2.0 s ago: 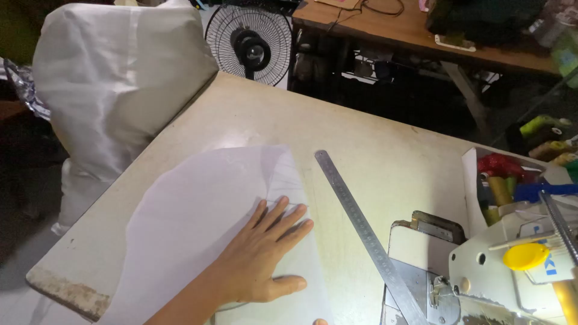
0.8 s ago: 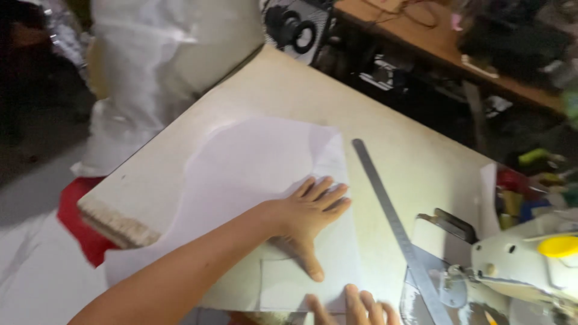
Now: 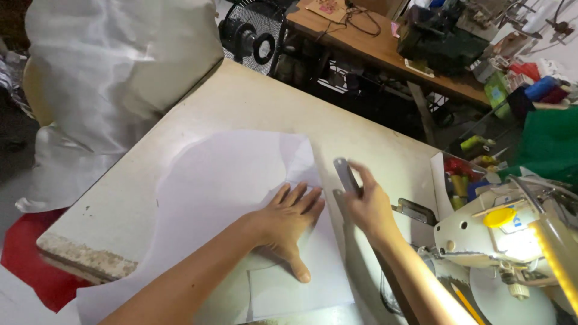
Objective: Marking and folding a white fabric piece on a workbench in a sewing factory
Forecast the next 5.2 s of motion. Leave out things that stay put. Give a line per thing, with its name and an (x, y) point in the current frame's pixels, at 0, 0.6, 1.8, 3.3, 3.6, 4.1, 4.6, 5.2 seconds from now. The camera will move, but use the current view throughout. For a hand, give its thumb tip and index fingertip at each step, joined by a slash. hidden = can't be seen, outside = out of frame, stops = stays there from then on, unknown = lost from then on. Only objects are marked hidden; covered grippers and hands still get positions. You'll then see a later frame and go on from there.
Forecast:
white fabric piece: (230, 221) (238, 220) (235, 219) (188, 236) (206, 243) (232, 262) (220, 275) (238, 305)
steel ruler: (381, 257) (368, 282) outside (392, 297) (381, 268) (379, 263) stops
left hand: (303, 284)/(325, 199) (308, 283)/(323, 197) (309, 284)/(322, 197) (292, 213)/(260, 155) (295, 189)/(254, 150) (278, 187)/(259, 173) (282, 211)/(276, 189) (290, 262)/(262, 228)
right hand: (342, 193)/(344, 174) (334, 217)/(329, 198) outside/(365, 321) (377, 280)/(367, 246) (357, 279)/(345, 243) (328, 324)/(333, 294) (321, 271)/(306, 261) (321, 237)/(341, 247)

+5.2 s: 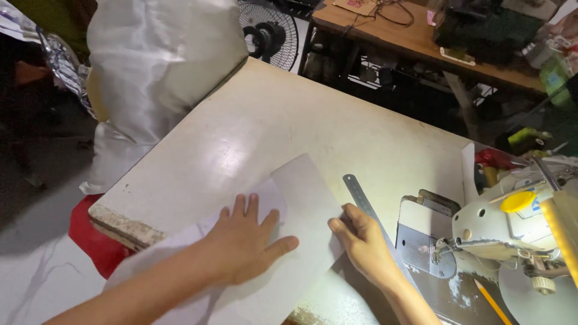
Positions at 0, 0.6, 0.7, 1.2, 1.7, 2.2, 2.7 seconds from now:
white fabric piece: (248, 275) (267, 273) (270, 274) (269, 259) (264, 252) (259, 247) (255, 261)
left hand: (295, 239)/(274, 210) (280, 233)/(266, 227) (285, 228)/(263, 231) (281, 214)/(271, 221) (307, 236)/(324, 218) (319, 244)/(330, 216) (315, 247)/(329, 217)
right hand: (330, 220)/(349, 231) (286, 305)/(300, 259) (306, 288)/(313, 265) (293, 283)/(306, 245) (300, 278)/(306, 258) (296, 271)/(306, 263) (293, 271)/(298, 260)

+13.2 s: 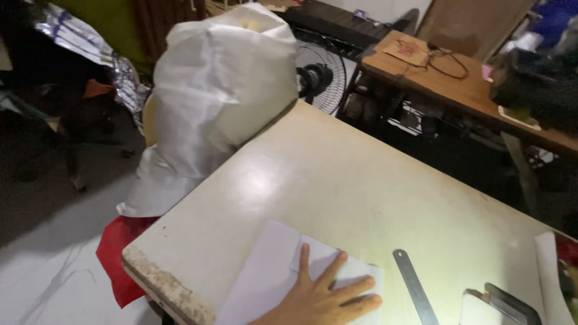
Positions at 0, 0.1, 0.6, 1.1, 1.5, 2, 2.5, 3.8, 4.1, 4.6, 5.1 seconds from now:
white fabric piece: (284, 307) (286, 303) (289, 295) (290, 291) (289, 292) (289, 295) (287, 296) (290, 317) outside outside outside
steel ruler: (429, 318) (429, 318) (429, 318) (429, 318) (429, 318) (429, 318) (429, 318) (429, 318) outside outside outside
left hand: outside/(379, 302) outside/(379, 300) (361, 306)/(379, 288) (357, 292)/(365, 279) (355, 290)/(355, 286) (355, 299)/(357, 287) (351, 289)/(357, 282) outside/(366, 291) outside/(374, 294) outside/(366, 269) outside/(367, 272)

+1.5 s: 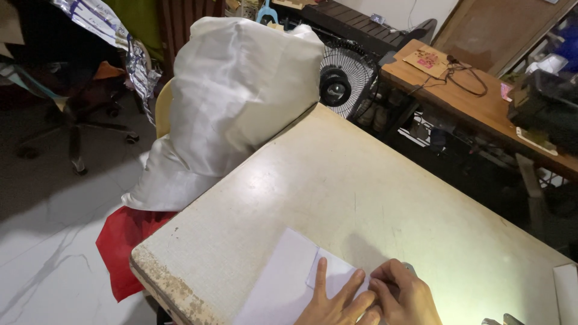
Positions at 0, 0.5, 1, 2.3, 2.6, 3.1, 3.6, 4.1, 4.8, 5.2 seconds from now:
white fabric piece: (300, 309) (298, 311) (297, 312) outside outside outside stops
steel ruler: (410, 268) (410, 268) (410, 268) (410, 268) outside outside outside outside outside outside
left hand: (372, 314)/(373, 310) (371, 324)/(373, 310) (367, 312)/(374, 306) outside/(384, 316) outside/(394, 322) outside/(387, 294) outside/(389, 298) outside/(378, 298) outside/(379, 290) outside/(379, 290)
right hand: (375, 281)/(373, 288) (376, 282)/(376, 287) (375, 281)/(374, 286) outside/(395, 310) (440, 324)/(425, 295) (416, 310)/(430, 313) outside/(399, 303) (398, 302)/(396, 277) outside outside

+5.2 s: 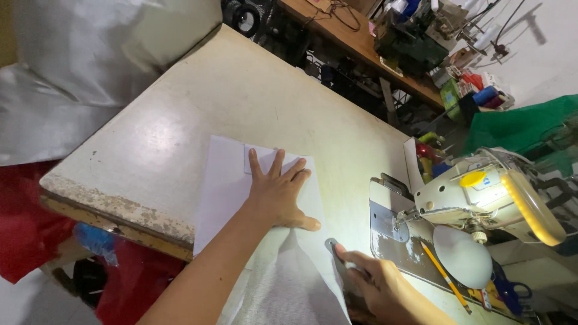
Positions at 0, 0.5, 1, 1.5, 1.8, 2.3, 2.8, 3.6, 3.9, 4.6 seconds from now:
white fabric piece: (266, 248) (266, 243) (260, 245) (259, 247) (261, 246) (279, 204) (287, 165) (276, 205) (280, 205) (270, 205)
steel ruler: (361, 284) (370, 228) (371, 237) (367, 271) (364, 296) (391, 259) (398, 253) stops
left hand: (319, 227)/(305, 172) (322, 232)/(309, 172) (321, 234)/(305, 172) (321, 232)/(309, 176) (322, 233)/(310, 176) (300, 154)/(264, 120) (261, 127)/(241, 123) (317, 234)/(300, 232) (315, 236)/(326, 209) (303, 213)/(317, 199)
right hand: (350, 271)/(333, 252) (344, 209)/(334, 191) (325, 191)/(316, 180) (345, 260)/(333, 239) (347, 291)/(336, 269) (368, 239)/(367, 233) (340, 228)/(334, 225) (345, 221)/(354, 201) (336, 225)/(344, 201) (336, 220)/(329, 209)

